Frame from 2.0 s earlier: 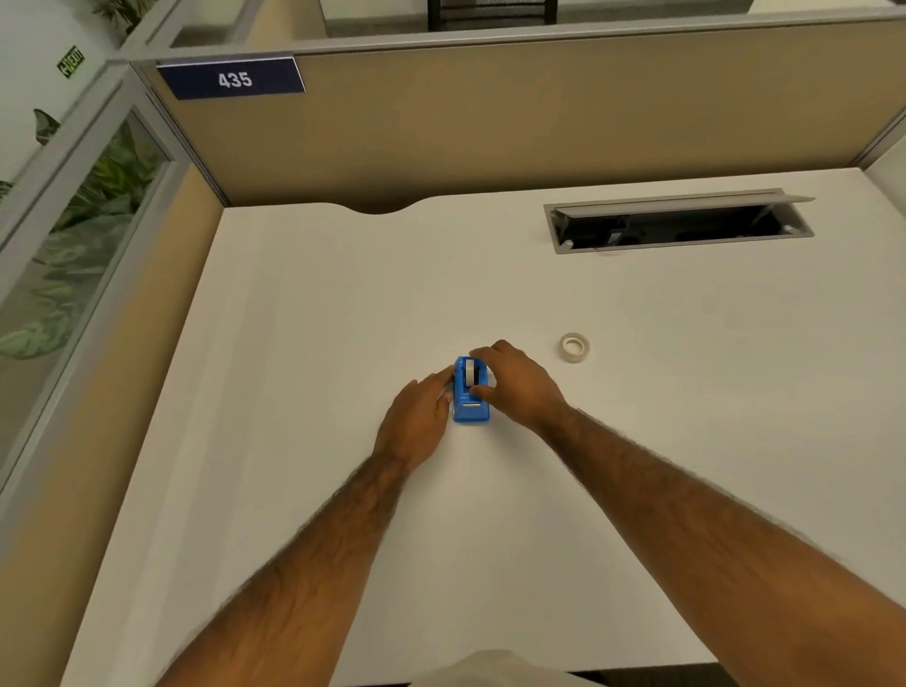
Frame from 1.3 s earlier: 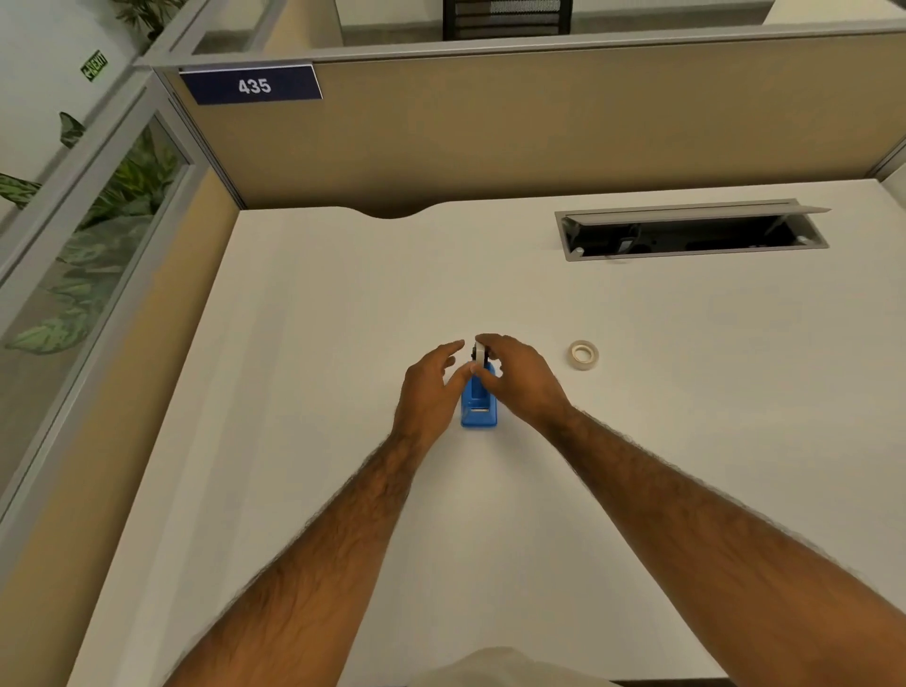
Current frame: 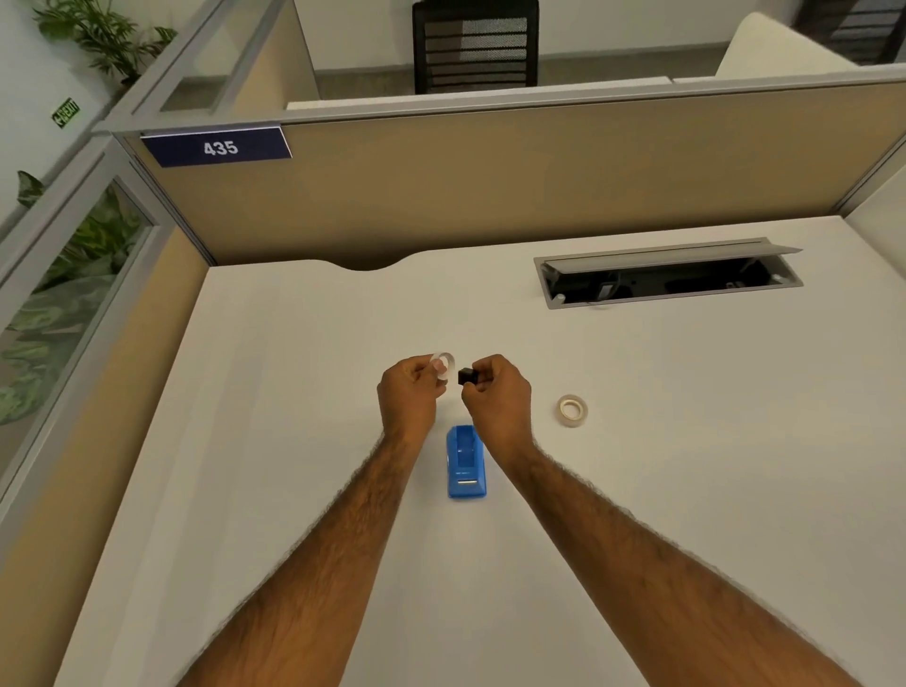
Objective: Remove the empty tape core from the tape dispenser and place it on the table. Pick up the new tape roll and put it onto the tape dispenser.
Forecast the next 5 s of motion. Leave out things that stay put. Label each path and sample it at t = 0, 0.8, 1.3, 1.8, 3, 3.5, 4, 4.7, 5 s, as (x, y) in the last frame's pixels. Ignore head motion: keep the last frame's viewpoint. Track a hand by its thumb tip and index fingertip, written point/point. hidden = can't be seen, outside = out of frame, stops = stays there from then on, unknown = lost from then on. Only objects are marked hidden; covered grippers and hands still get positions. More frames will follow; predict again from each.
full beige tape roll: (571, 409) (571, 409) (571, 409) (571, 409) (527, 417) (475, 425) (469, 428) (462, 436) (465, 436)
small black spindle: (467, 375) (480, 383) (463, 408) (461, 432) (457, 426) (464, 426) (473, 428) (466, 436) (467, 438)
left hand: (438, 358)/(436, 354) (440, 343)/(435, 353) (444, 386)/(449, 403) (455, 427)/(457, 433) (448, 429)/(450, 425) (460, 428)/(461, 420) (462, 426)/(466, 425) (453, 433)/(454, 430) (449, 440)/(452, 427)
right hand: (471, 384)/(471, 372) (488, 392)/(487, 376) (476, 419)/(468, 402) (470, 443)/(460, 422) (516, 429)/(518, 398) (470, 439)/(471, 400) (467, 443)/(469, 404) (460, 456)/(458, 413) (469, 455)/(466, 415)

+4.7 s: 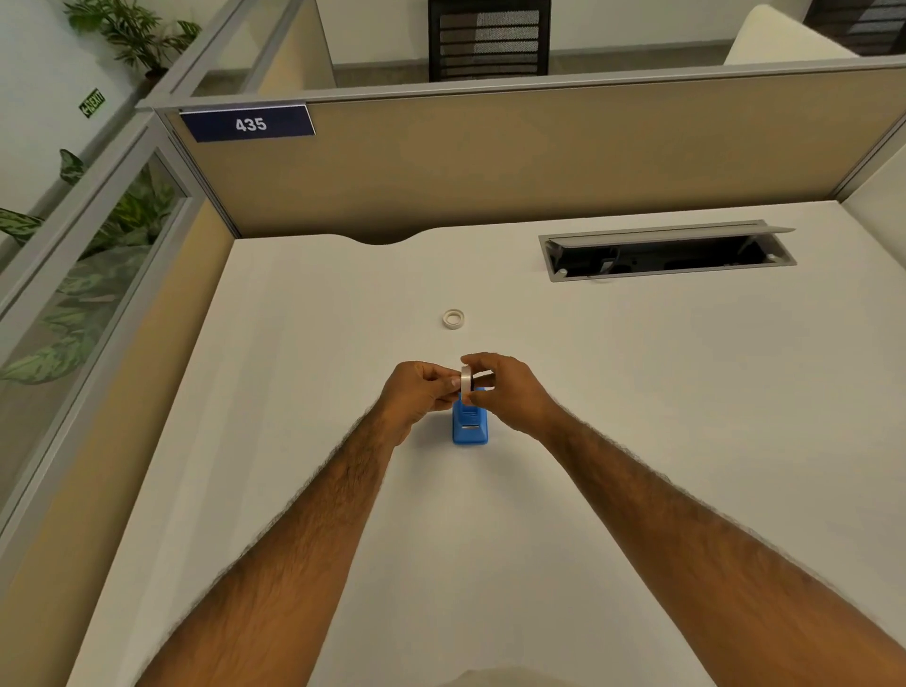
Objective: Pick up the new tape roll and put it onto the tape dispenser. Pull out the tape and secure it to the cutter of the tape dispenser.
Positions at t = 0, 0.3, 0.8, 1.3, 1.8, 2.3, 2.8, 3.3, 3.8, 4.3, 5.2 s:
left hand: (458, 379)/(459, 378) (455, 387)/(457, 377) (454, 404)/(448, 387) (455, 400)/(448, 378) (475, 403)/(463, 379) (475, 406)/(464, 382) (472, 401)/(464, 380) (473, 401)/(464, 380) (475, 404)/(463, 381) (473, 405)/(465, 381) (476, 411)/(466, 384)
right hand: (464, 399)/(463, 363) (472, 401)/(470, 367) (472, 401)/(471, 372) (471, 411)/(471, 379) (477, 390)/(477, 378) stops

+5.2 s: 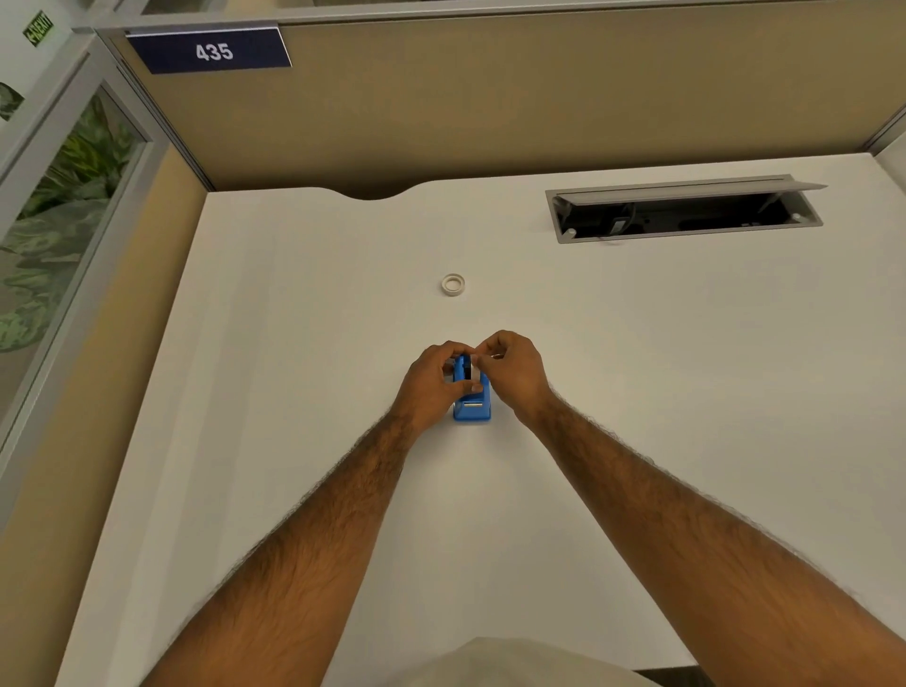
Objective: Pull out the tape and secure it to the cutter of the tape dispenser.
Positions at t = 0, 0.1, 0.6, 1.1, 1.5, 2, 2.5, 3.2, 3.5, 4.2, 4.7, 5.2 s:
right hand: (478, 358)/(479, 356) (479, 354)/(478, 354) (477, 383)/(477, 358) (475, 366)/(476, 355) (476, 367)/(477, 358) (474, 349)/(477, 353) (476, 362)/(478, 357) (479, 362)/(480, 364) (478, 349)/(478, 359) (480, 349)/(479, 356) (500, 408)/(476, 376) (489, 392)/(477, 378)

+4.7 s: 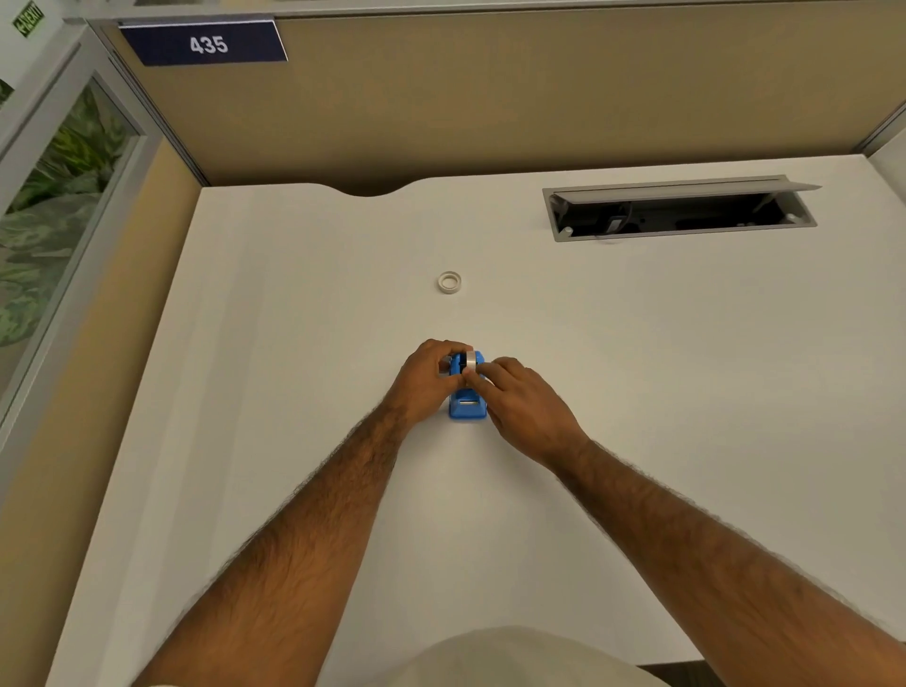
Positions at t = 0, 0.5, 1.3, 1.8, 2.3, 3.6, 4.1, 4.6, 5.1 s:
right hand: (496, 406)/(473, 374) (485, 390)/(473, 376) (487, 384)/(475, 356) (489, 402)/(475, 377) (472, 368)/(471, 366) (476, 345)/(478, 352) stops

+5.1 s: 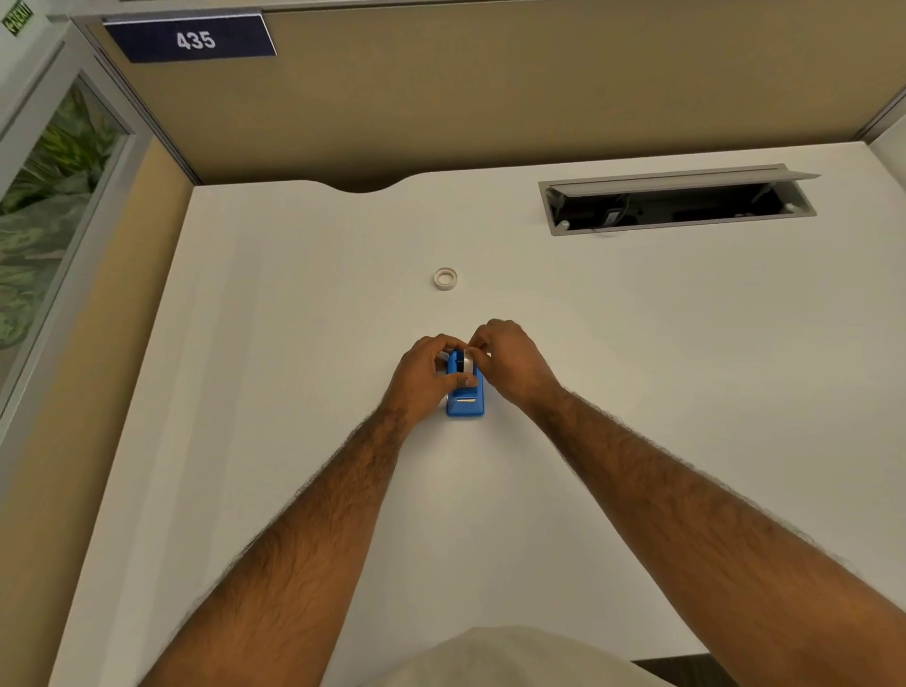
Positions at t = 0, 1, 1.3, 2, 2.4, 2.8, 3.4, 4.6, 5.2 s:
left hand: (474, 382)/(461, 354) (474, 384)/(461, 354) (474, 383)/(461, 354) (474, 382)/(461, 353) (475, 386)/(463, 355) (474, 385)/(461, 354) (475, 385)/(462, 354) (478, 390)/(459, 344) (448, 377)/(463, 342)
right hand: (474, 344)/(474, 350) (468, 350)/(473, 355) (469, 344)/(473, 352) (467, 350)/(474, 352) (473, 340)/(476, 352) (473, 347)/(473, 352) (476, 351)/(472, 357) (472, 348)/(475, 354) (482, 380)/(480, 384)

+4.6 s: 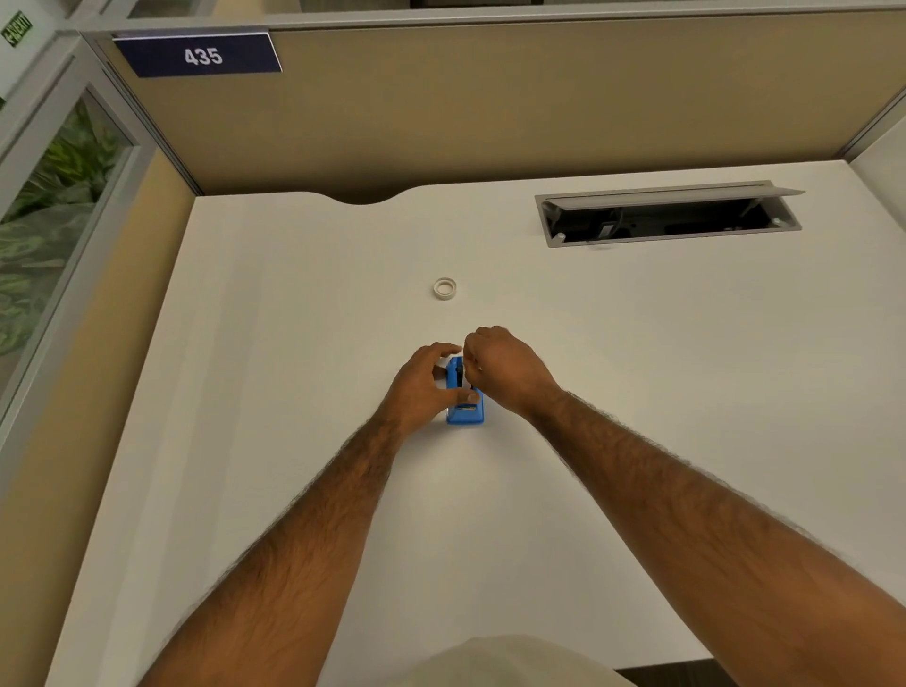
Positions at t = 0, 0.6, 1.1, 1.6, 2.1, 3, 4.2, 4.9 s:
left hand: (479, 398)/(459, 352) (449, 385)/(463, 351) (463, 359)/(461, 359) (463, 357)/(462, 360) (463, 357)/(462, 359) (464, 418)/(456, 353) stops
right hand: (473, 356)/(475, 362) (482, 387)/(481, 392) (496, 396)/(492, 392) (467, 379)/(462, 395) (468, 385)/(461, 390) (470, 396)/(459, 393) (471, 414)/(458, 414) (471, 410)/(460, 418)

